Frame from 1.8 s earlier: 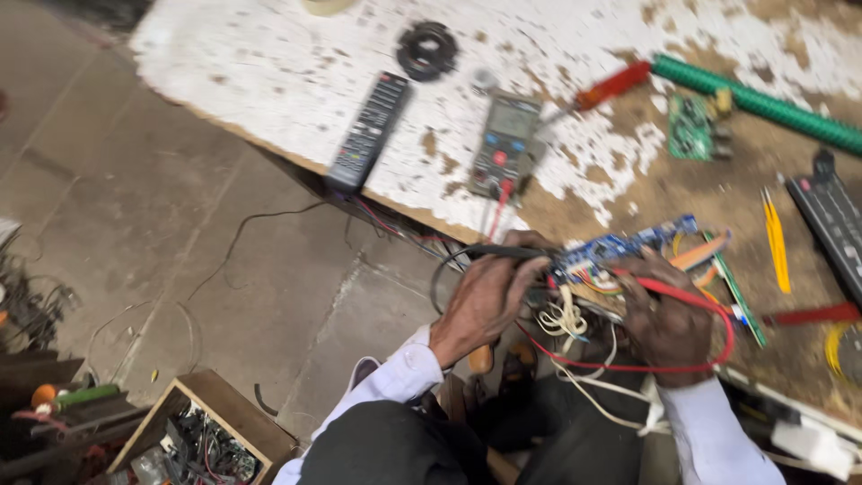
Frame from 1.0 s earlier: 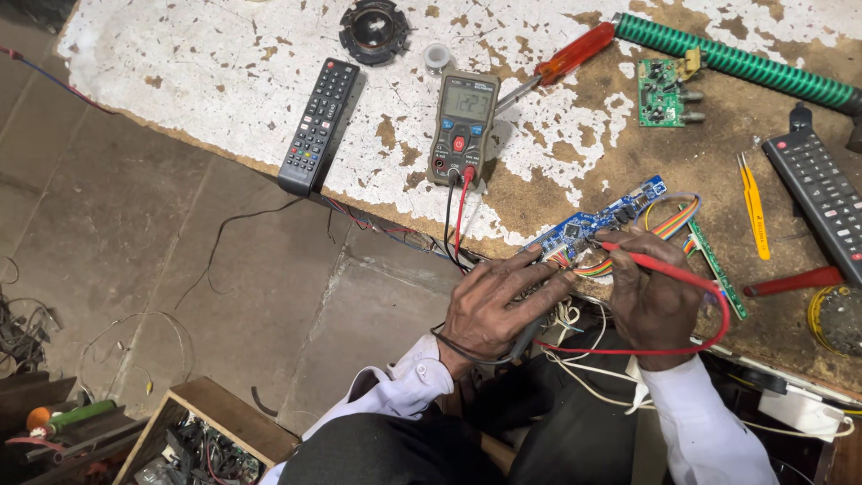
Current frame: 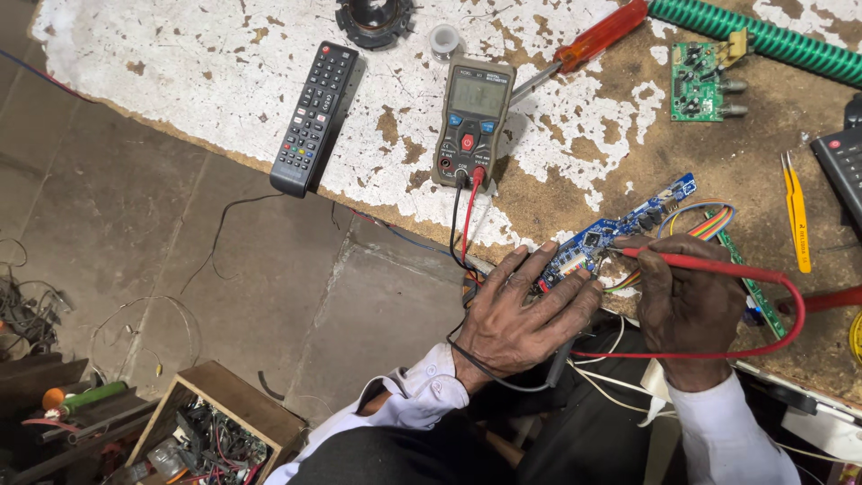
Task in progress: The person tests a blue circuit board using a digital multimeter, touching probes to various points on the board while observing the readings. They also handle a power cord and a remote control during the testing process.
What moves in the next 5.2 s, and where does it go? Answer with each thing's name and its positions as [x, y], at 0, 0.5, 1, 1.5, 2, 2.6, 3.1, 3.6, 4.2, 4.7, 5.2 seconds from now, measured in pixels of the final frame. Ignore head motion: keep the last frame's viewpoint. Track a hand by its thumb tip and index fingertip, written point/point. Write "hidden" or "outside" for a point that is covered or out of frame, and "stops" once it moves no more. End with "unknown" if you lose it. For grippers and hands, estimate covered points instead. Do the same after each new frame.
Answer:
long blue circuit board: [617, 229] [617, 228] [616, 230] [617, 229] [618, 230] [618, 237] [621, 232] [630, 243] stops
red multimeter probe: [680, 260] [632, 260] [631, 259] [630, 260] [633, 262] [641, 255] [641, 251] [694, 290] [444, 326] [531, 288] [518, 274]
black multimeter probe: [560, 360] [560, 355] [559, 356] [559, 355] [560, 354] [569, 349] [560, 350] [466, 315] [410, 323] [513, 297] [502, 277]
left hand: [581, 316]/[595, 289] [576, 316]/[591, 288] [577, 315]/[591, 287] [578, 317]/[590, 288] [573, 318]/[590, 289] [578, 323]/[597, 292] [576, 319]/[599, 287] [514, 301]/[519, 275] [442, 295]/[459, 288] [557, 307]/[545, 265] [555, 293]/[532, 249]
right hand: [644, 247]/[645, 248] [597, 261]/[604, 250] [600, 262]/[606, 249] [599, 264]/[605, 251] [600, 261]/[604, 249] [610, 261]/[612, 245] [609, 259]/[610, 242] [654, 276]/[660, 270] [565, 327]/[581, 316] [569, 312]/[585, 290] [573, 303]/[583, 290]

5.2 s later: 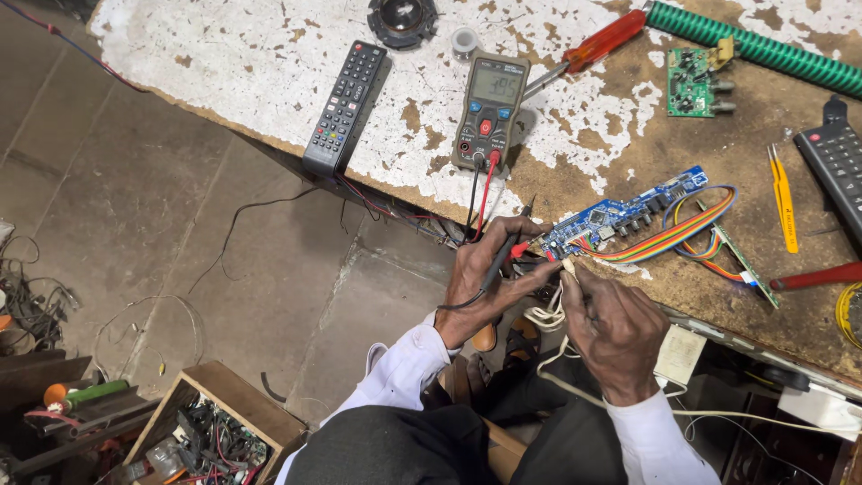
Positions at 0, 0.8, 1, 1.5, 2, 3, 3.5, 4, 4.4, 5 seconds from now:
long blue circuit board: [622, 216] [624, 201] [618, 199] [605, 204] [603, 206] [586, 209] [552, 243] [555, 240] stops
right hand: [569, 282]/[578, 268] [594, 265]/[598, 233] [603, 259]/[586, 222] [617, 251]/[578, 218] [619, 264]/[587, 225] [605, 246]/[582, 213] [580, 233]/[572, 220] [569, 247]/[560, 210] [571, 244]/[563, 214] [573, 260]/[573, 214]

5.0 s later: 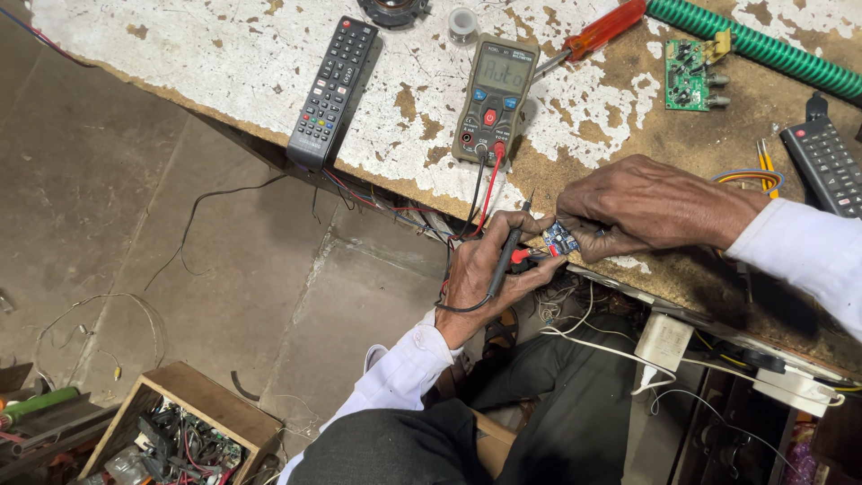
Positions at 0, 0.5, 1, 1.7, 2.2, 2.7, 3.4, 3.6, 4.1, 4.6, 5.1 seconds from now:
long blue circuit board: [562, 238] [563, 242] [561, 242] [615, 220] stops
red multimeter probe: [519, 256] [521, 256] [521, 256] [497, 274] [409, 324] [383, 296] hidden hidden hidden hidden hidden
black multimeter probe: [506, 253] [508, 256] [509, 256] [490, 267] [403, 313] [366, 290] hidden hidden hidden hidden hidden
white power cord with plug: [792, 388] [792, 388] [792, 388] [792, 388] [792, 388] [792, 388] [792, 388] [792, 388] [779, 409] outside [735, 440]
left hand: [559, 261]/[530, 220] [561, 265]/[531, 222] [560, 263]/[529, 221] [545, 280]/[516, 238] [444, 317]/[448, 339] [393, 289]/[373, 279] [462, 324]/[464, 306] [461, 323]/[458, 315] [461, 343]/[456, 339] [521, 449]/[543, 406] [538, 383]/[523, 380]
right hand: [579, 263]/[578, 216] [583, 262]/[571, 218] [580, 258]/[568, 216] [597, 262]/[615, 237] [663, 245]/[648, 258] [703, 263]/[666, 265] [679, 378]/[652, 388] [676, 411]/[680, 413] [717, 385]/[759, 402] outside/[643, 478] outside/[576, 468]

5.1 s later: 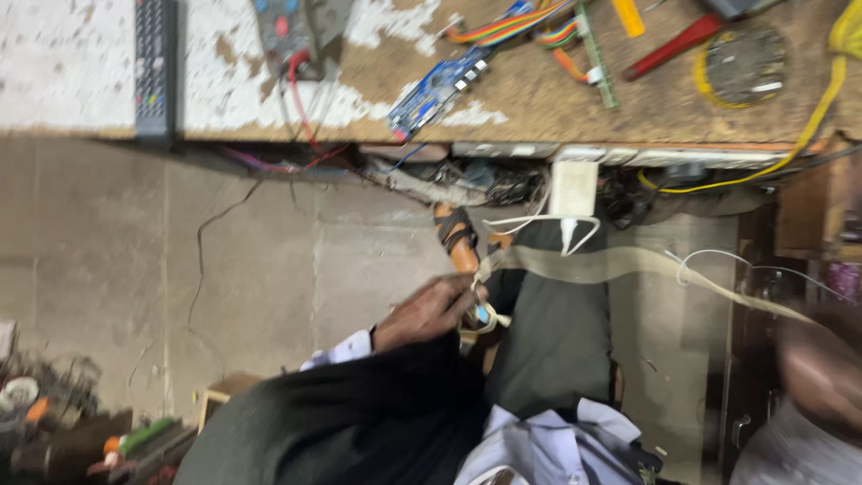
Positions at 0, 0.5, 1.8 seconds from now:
long blue circuit board: [443, 88] [443, 88] [415, 105]
white power cord with plug: [646, 261] [561, 320] hidden
left hand: [483, 292]/[477, 295] [496, 317]/[517, 297] [399, 157]/[366, 104]
right hand: [599, 378]/[537, 355] [571, 321]/[532, 305] [484, 132]/[507, 28]

